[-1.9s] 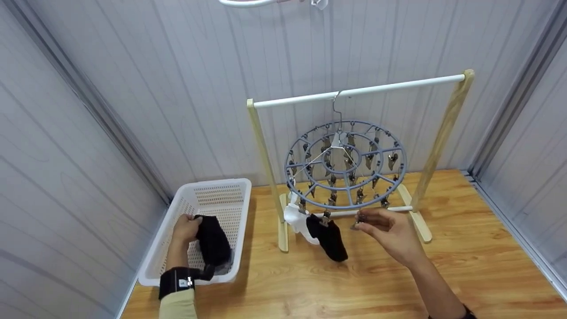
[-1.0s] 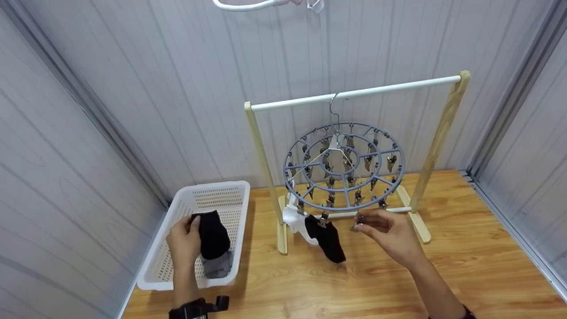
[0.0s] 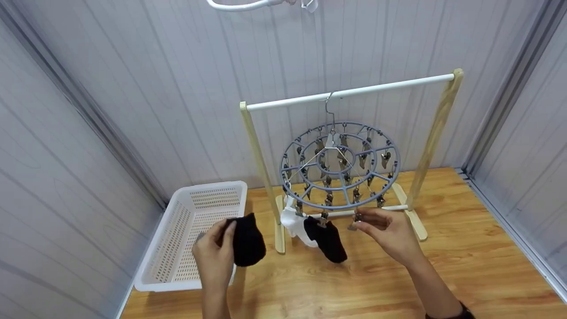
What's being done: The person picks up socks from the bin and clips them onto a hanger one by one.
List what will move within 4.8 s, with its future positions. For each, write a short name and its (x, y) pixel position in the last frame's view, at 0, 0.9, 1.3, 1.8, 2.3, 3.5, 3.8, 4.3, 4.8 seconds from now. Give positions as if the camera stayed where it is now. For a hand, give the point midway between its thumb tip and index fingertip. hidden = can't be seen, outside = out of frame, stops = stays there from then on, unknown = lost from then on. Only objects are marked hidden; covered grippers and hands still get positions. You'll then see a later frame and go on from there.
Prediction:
black sock: (248, 240) (308, 245) (319, 244) (325, 243) (330, 245) (336, 252) (336, 250) (330, 252) (322, 253)
left hand: (230, 219) (298, 225) (312, 221) (319, 223) (326, 226) (334, 228) (334, 228) (330, 230) (321, 230)
right hand: (352, 216) (353, 217) (355, 217) (356, 219) (359, 219) (350, 227) (347, 226) (352, 218) (369, 208)

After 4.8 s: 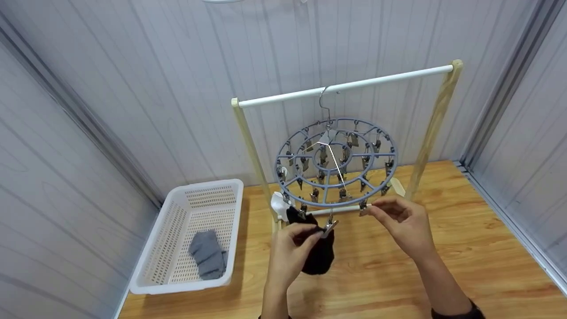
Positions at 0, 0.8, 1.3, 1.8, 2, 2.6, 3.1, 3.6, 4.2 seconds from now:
black sock: (319, 253) (310, 253) (310, 253) (313, 252) (314, 251) (321, 235) (326, 236) stops
left hand: (318, 229) (310, 229) (311, 229) (310, 231) (310, 231) (304, 228) (279, 225) (243, 221) (213, 214)
right hand: (368, 206) (351, 210) (347, 214) (347, 215) (346, 215) (347, 217) (348, 214) stops

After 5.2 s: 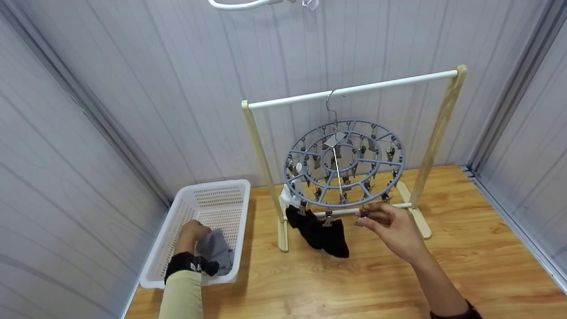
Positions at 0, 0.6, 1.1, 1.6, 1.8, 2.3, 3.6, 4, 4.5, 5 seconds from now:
gray sock: (215, 249) (217, 248) (218, 249) (219, 250) (219, 249) (217, 247) (214, 239) (215, 235) (227, 233) (259, 245)

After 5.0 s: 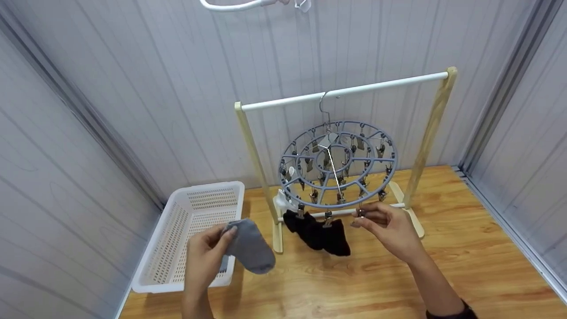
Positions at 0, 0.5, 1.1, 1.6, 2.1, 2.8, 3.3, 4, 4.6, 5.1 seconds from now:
gray sock: (250, 246) (290, 251) (317, 249) (323, 250) (326, 252) (329, 253) (332, 255) (329, 257) (327, 255) (321, 253)
left hand: (234, 227) (281, 233) (312, 232) (318, 232) (321, 231) (325, 233) (328, 235) (327, 234) (324, 233) (316, 233)
right hand: (355, 213) (355, 213) (352, 215) (352, 218) (350, 221) (349, 222) (345, 225) (341, 228) (339, 220) (348, 217)

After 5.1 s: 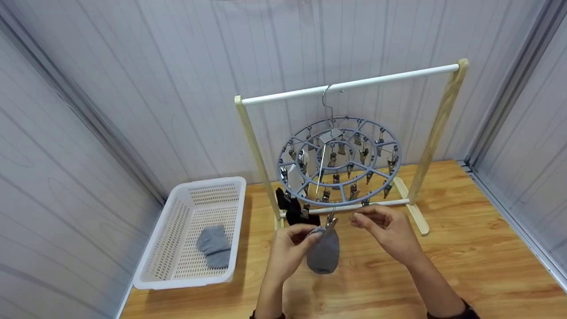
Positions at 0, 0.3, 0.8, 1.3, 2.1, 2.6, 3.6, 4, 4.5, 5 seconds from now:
gray sock: (323, 251) (318, 250) (315, 252) (315, 251) (316, 246) (321, 238) (329, 236) stops
left hand: (318, 230) (312, 230) (310, 232) (308, 231) (306, 232) (305, 234) (265, 228) (238, 221) (216, 222) (205, 225)

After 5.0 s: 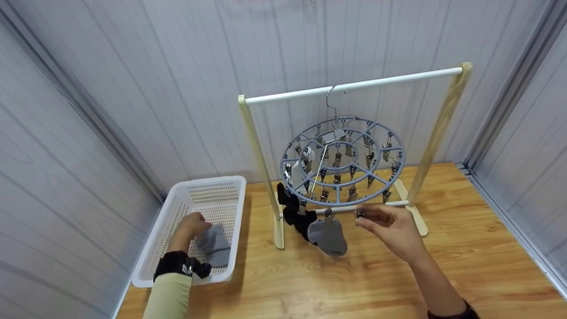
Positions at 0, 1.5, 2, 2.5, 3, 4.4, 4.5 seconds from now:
gray sock: (214, 245) (215, 246) (213, 237) (208, 228) (213, 222) (287, 241) (292, 242)
left hand: (203, 223) (207, 226) (203, 215) (197, 207) (204, 201) (273, 220) (276, 221)

